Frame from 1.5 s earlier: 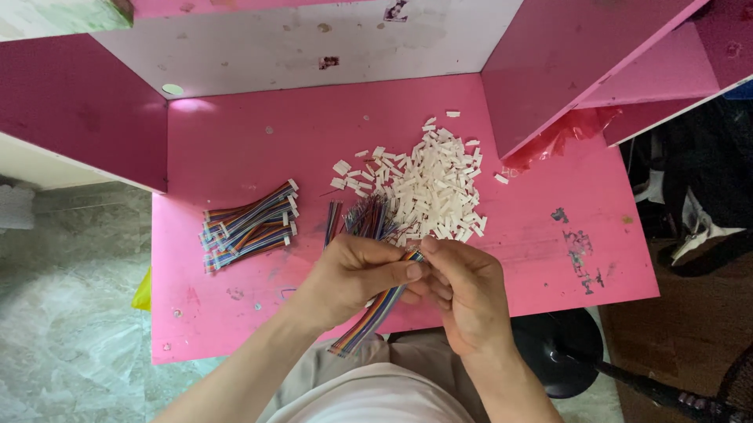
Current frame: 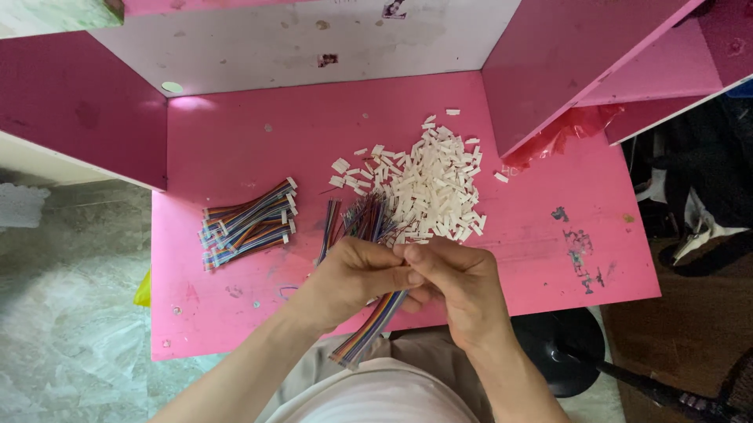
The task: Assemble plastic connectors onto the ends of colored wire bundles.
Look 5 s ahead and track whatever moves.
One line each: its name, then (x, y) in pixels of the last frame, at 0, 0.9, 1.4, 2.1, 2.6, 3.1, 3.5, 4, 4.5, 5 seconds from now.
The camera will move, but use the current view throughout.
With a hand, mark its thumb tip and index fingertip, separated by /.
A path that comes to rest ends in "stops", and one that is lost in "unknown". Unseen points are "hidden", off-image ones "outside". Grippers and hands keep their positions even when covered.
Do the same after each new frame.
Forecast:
rainbow ribbon cable: (380, 315) (350, 308) (346, 312) (347, 314) (345, 311) (339, 310) (336, 311) (336, 307) (336, 306) (342, 295)
white plastic connector: hidden (413, 296) (407, 292) (410, 292) (413, 291) (411, 287) (407, 289) (405, 285) stops
white plastic connector: hidden (430, 298) (432, 303) (435, 313) (437, 312) (445, 307) hidden hidden hidden hidden
left hand: (414, 279)/(423, 283) (385, 288)/(397, 290) (384, 298)/(390, 306) (389, 307)/(394, 314) (391, 304)/(396, 312) (394, 299)/(399, 297) (393, 303)/(395, 301) (390, 301)/(390, 296) (386, 301)/(385, 308) (387, 299)/(376, 319)
right hand: (415, 254)/(401, 252) (414, 280)/(397, 272) (409, 305)/(389, 268) (423, 297)/(408, 289) (427, 297)/(410, 283) (422, 290)/(412, 279) (416, 291)/(407, 278) (412, 290)/(407, 278) (404, 295)/(398, 286) (407, 297)/(401, 289)

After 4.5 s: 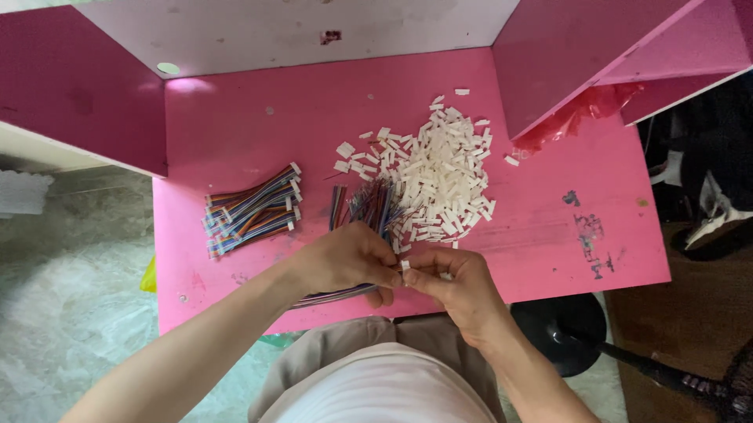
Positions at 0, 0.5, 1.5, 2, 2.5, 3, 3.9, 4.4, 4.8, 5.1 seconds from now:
rainbow ribbon cable: (341, 291) (347, 280) (305, 252) (375, 285) (373, 281) (531, 153) outside stops
white plastic connector: (406, 268) (409, 270) (350, 214) (406, 226) (423, 231) (594, 178) outside stops
rainbow ribbon cable: hidden hidden hidden hidden hidden hidden hidden (371, 211) (377, 221) (382, 231)
left hand: (393, 286)/(392, 293) (394, 285)/(383, 305) (343, 222)/(352, 228) (405, 236)/(405, 254) (401, 260)/(398, 267) (336, 328)/(343, 329) (310, 221)/(302, 227) (323, 215)/(322, 212) (364, 256)/(359, 271) (370, 244)/(371, 265)
right hand: (411, 280)/(405, 271) (414, 282)/(408, 274) (441, 249)/(439, 250) (427, 233)/(422, 234) (426, 233)/(430, 247) (607, 181)/(607, 183) (437, 197)/(424, 195) (359, 249)/(370, 257) (382, 254)/(388, 273) (399, 262)/(390, 275)

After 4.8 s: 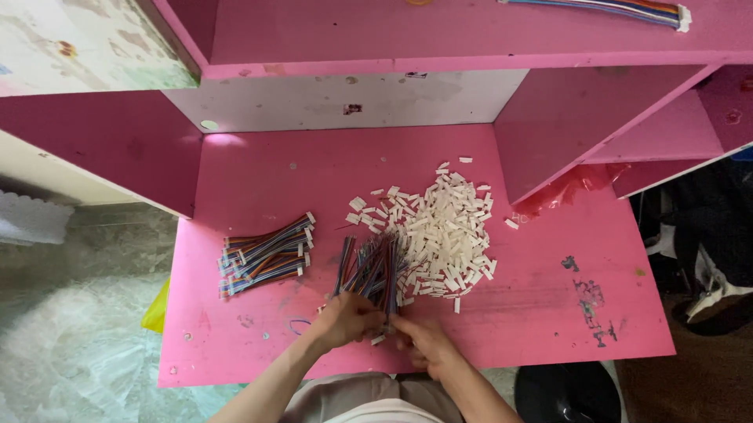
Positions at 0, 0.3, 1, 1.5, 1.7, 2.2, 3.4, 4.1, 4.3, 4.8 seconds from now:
rainbow ribbon cable: (392, 284) (400, 298) (406, 305) (411, 347) (409, 351) (406, 353) (398, 358) (368, 346) (367, 345) (360, 337)
left hand: (380, 319)/(373, 333) (389, 312)/(389, 332) (404, 260)/(417, 255) (438, 314)/(445, 318) (437, 313)/(446, 317) (433, 317)/(440, 323) (428, 316)/(439, 325) (410, 329)/(420, 335) (413, 329)/(420, 335) (409, 335)/(412, 341)
right hand: (395, 317)/(399, 336) (413, 329)/(404, 341) (416, 364)/(412, 366) (449, 279)/(448, 298) (446, 280)/(435, 294) (450, 276)/(454, 303) (433, 290)/(423, 291) (441, 318)/(426, 294) (435, 317)/(425, 301) (446, 324)/(429, 309)

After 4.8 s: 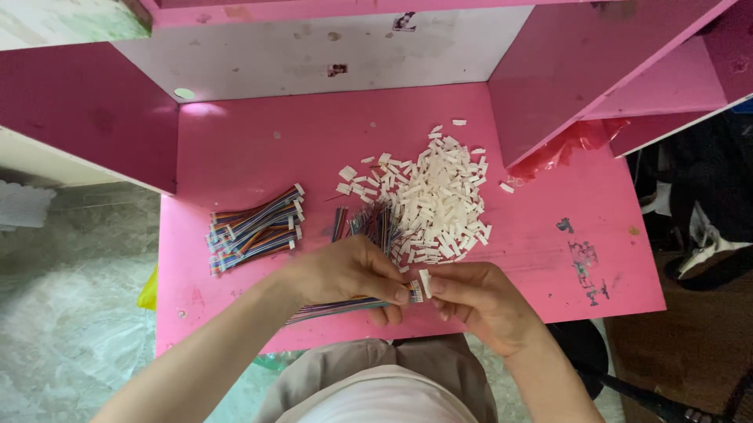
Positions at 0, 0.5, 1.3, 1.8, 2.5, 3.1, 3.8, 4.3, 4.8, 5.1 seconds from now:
rainbow ribbon cable: (349, 305) (348, 300) (350, 294) (353, 292) (351, 278) (261, 213) hidden hidden hidden hidden
white plastic connector: (425, 283) (424, 284) (420, 285) (415, 285) (415, 266) (302, 190) hidden hidden hidden hidden
rainbow ribbon cable: hidden hidden hidden hidden hidden hidden hidden (437, 215) (399, 214) (401, 235)
handful of white connectors: hidden hidden hidden hidden hidden hidden (467, 212) (446, 287) hidden hidden
left hand: (400, 301)/(405, 307) (405, 296)/(405, 305) (404, 295)/(401, 306) (401, 295)/(395, 311) (401, 280)/(392, 291) (299, 221)/(291, 204) (389, 204)/(396, 197) (418, 265)/(430, 258) (415, 261)/(417, 270) (403, 235)/(415, 232)
right hand: (440, 289)/(422, 275) (440, 286)/(423, 275) (431, 291)/(422, 277) (419, 298)/(416, 282) (418, 274)/(419, 264) (433, 210)/(459, 185) (485, 183)/(472, 200) (427, 256)/(422, 269) (411, 280)/(423, 299) (410, 296)/(403, 300)

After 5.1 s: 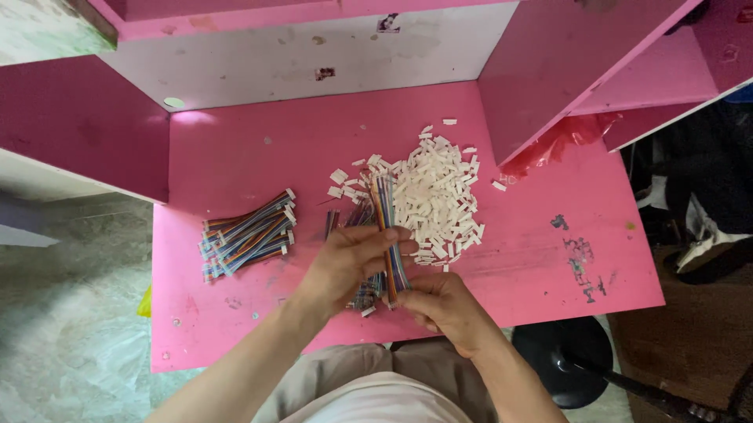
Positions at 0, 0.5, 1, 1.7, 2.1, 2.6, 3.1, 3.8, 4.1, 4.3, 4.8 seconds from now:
rainbow ribbon cable: (388, 239) (386, 301) (376, 318) (368, 322) (368, 316) (370, 314) (359, 311) (387, 301) (389, 298) (389, 304) (386, 296)
handful of white connectors: hidden hidden hidden (438, 283) (439, 283) (440, 285) hidden hidden hidden hidden (456, 289)
left hand: (388, 239)/(403, 235) (404, 251)/(410, 259) (404, 268)/(418, 271) (415, 277)/(397, 300) (403, 272)/(392, 292) (408, 272)/(398, 288) (409, 270)/(408, 276) (426, 265)/(430, 268) (433, 266)/(434, 269) (433, 268)/(439, 274) (429, 272)/(431, 273)
right hand: (400, 299)/(393, 304) (423, 265)/(422, 278) (409, 242)/(403, 246) (409, 249)/(405, 253) (407, 244)/(402, 249) (417, 242)/(424, 268) (404, 254)/(402, 259) (435, 244)/(430, 254) (445, 247)/(441, 258) (441, 247)/(434, 259) (449, 268)/(439, 251)

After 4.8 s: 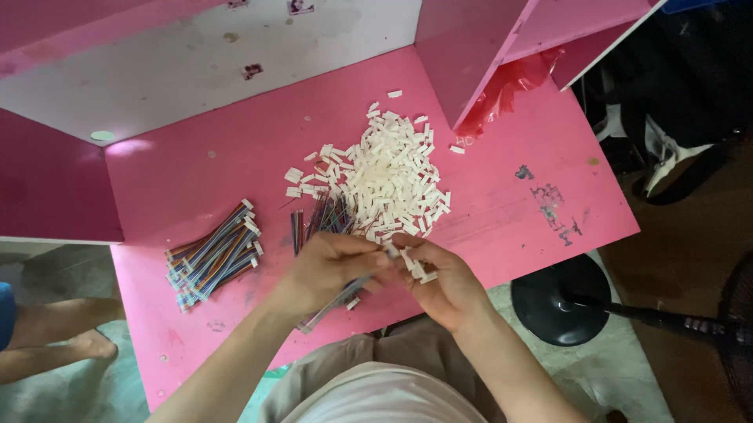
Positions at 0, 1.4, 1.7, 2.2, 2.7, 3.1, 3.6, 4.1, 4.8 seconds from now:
rainbow ribbon cable: (342, 295) (346, 290) (339, 295) (337, 288) (334, 286) (335, 285) (329, 286) (325, 288) (325, 291)
handful of white connectors: (419, 271) (436, 272) (438, 275) (443, 273) (440, 274) (445, 280) (431, 258) (418, 262) (420, 259)
white plastic connector: hidden (407, 250) (403, 260) (406, 262) (403, 258) (401, 261) (394, 262) (385, 262) (384, 260)
left hand: (382, 262)/(386, 261) (391, 265)/(402, 263) (390, 278)/(399, 277) (388, 275)/(394, 278) (388, 270)/(392, 273) (386, 270)/(389, 274) (380, 274)/(381, 276) (380, 277)/(382, 285) (365, 271)/(374, 278)
right hand: (407, 252)/(396, 236) (412, 252)/(402, 248) (414, 264)/(401, 251) (416, 263)/(406, 246) (413, 259)/(402, 243) (410, 264)/(400, 251) (401, 270)/(397, 258) (387, 273)/(390, 265) (388, 270)/(386, 262)

